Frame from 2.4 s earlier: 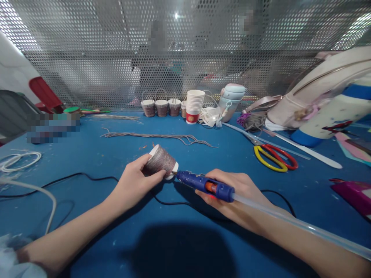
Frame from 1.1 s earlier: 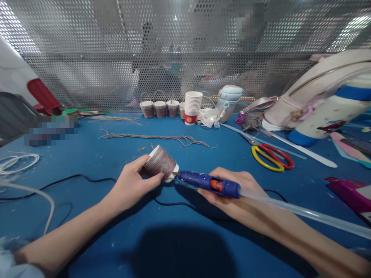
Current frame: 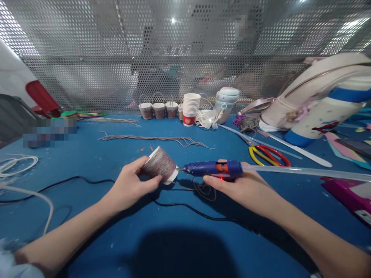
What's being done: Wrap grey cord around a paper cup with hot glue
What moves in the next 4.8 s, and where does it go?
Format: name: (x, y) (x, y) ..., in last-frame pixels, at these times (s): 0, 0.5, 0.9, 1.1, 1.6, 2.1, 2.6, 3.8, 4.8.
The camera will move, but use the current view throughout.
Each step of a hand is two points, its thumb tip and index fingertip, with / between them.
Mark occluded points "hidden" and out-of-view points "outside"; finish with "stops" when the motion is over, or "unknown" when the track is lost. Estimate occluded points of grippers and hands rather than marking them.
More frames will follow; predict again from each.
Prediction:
cord-wrapped paper cup: (161, 165) (162, 166) (162, 167) (161, 165) (165, 166) (164, 164) (164, 164) (169, 173) (170, 175)
blue hot glue gun: (213, 169) (218, 157) (210, 155) stops
coiled grey cord: (204, 190) (204, 190) (204, 190) (204, 190) (204, 190) (182, 188) (180, 186) (185, 184) (186, 181)
left hand: (161, 174)/(158, 173) (161, 175)/(158, 173) (161, 175)/(159, 173) (161, 174)/(159, 172) (164, 176)/(162, 173) (161, 176)/(156, 178) (163, 176)/(157, 179) (169, 184)/(167, 183) (168, 186)/(165, 187)
right hand: (203, 176)/(204, 185) (209, 162)/(215, 175) (208, 162)/(215, 165) (218, 168)/(236, 172) (178, 195)/(180, 166) (174, 197)/(175, 183) (183, 188)/(181, 193) (187, 183)/(184, 184) (189, 181)/(186, 184)

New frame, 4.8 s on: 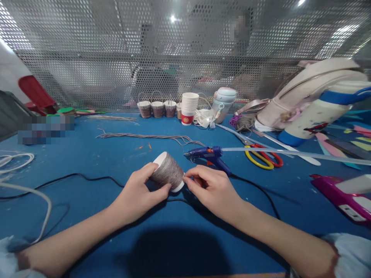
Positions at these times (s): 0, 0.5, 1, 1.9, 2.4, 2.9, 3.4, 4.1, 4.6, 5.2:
cord-wrapped paper cup: (168, 171) (169, 172) (168, 170) (169, 169) (169, 171) (170, 173) (169, 174) (169, 174) (169, 173) (164, 162)
coiled grey cord: (184, 178) (185, 177) (186, 179) (182, 183) (183, 185) (182, 186) (182, 186) (182, 187) (182, 186) (197, 185)
left hand: (167, 183)/(163, 183) (167, 183)/(163, 183) (165, 178)/(163, 179) (163, 182)/(166, 177) (169, 182)/(167, 179) (170, 183)/(166, 180) (170, 184)/(166, 180) (170, 185)/(167, 181) (169, 184)/(165, 182) (163, 173)/(161, 169)
right hand: (187, 178)/(184, 180) (188, 178)/(185, 180) (190, 179)/(185, 177) (185, 184)/(183, 184) (186, 185)/(184, 186) (185, 185)/(182, 187) (187, 182)/(185, 188) (187, 184)/(185, 189) (187, 184)/(185, 188) (191, 197)/(191, 193)

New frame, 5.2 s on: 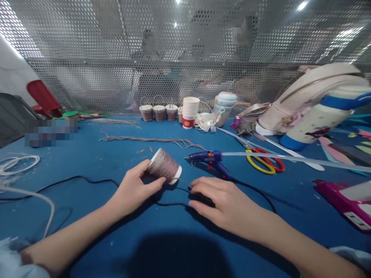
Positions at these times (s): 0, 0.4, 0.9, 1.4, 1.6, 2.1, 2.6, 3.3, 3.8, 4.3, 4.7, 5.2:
blue hot glue gun: (207, 158) (207, 158) (208, 158) (206, 177) (204, 180) (203, 185) (202, 189) (209, 180) (211, 186) (215, 179) (215, 181) (210, 184)
left hand: (164, 177)/(162, 172) (162, 172)/(160, 165) (162, 174)/(159, 171) (162, 173)/(156, 174) (162, 172)/(157, 175) (163, 173)/(157, 175) (163, 174)/(159, 175) (161, 175)/(159, 174) (160, 176)/(161, 172) (160, 177)/(161, 171) (162, 176)/(160, 173) (162, 174)/(159, 169)
right hand: (192, 201)/(191, 198) (225, 176)/(243, 185) (205, 164)/(204, 169) (198, 184)/(204, 189) (197, 187)/(201, 191) (197, 191)/(200, 193) (198, 196)/(199, 198) (200, 187)/(205, 191) (200, 192)/(207, 195) (203, 187)/(214, 192) (202, 188)/(211, 193) (198, 191)/(202, 194)

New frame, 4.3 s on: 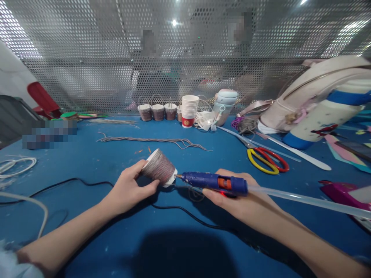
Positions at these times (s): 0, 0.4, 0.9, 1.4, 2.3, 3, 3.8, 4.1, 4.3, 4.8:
cord-wrapped paper cup: (160, 168) (161, 168) (159, 167) (157, 165) stops
blue hot glue gun: (214, 182) (213, 184) (208, 188) (213, 172) (213, 167) (206, 174) (211, 164) (209, 168) (209, 168) (220, 164)
right hand: (202, 189)/(214, 195) (201, 191)/(211, 196) (196, 194)/(201, 196) (203, 177)/(206, 191) (203, 168)/(205, 189) (198, 175)/(201, 196) (206, 163)/(206, 180) (202, 168)/(206, 191) (202, 166)/(206, 189) (210, 172)/(214, 185)

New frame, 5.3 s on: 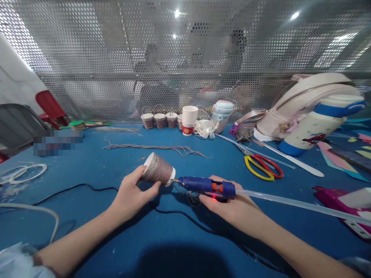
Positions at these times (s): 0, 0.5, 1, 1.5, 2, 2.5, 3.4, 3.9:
right hand: (199, 195)/(207, 199) (199, 192)/(207, 198) (202, 189)/(204, 193) (199, 193)/(206, 198) (201, 190)/(203, 194) stops

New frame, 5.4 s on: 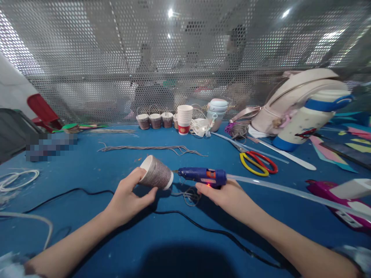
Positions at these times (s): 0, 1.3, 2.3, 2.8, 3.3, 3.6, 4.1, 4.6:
cord-wrapped paper cup: (157, 173) (153, 171) (155, 182) (156, 183) (158, 183) stops
blue hot glue gun: (202, 175) (194, 164) stops
coiled grey cord: (191, 198) (191, 198) (174, 186) (175, 186) stops
left hand: (153, 185)/(153, 182) (153, 180)/(150, 180) (158, 188)/(152, 188) (158, 191)/(153, 191) (159, 191)/(153, 191) (158, 191)/(152, 192) (158, 192)/(151, 193) (158, 193)/(155, 192)
right hand: (196, 183)/(201, 192) (213, 193)/(220, 200) (171, 182)/(170, 188) (173, 181)/(173, 187) (176, 182)/(174, 189) (175, 183)/(175, 190) (177, 183)/(174, 189) (179, 181)/(176, 187)

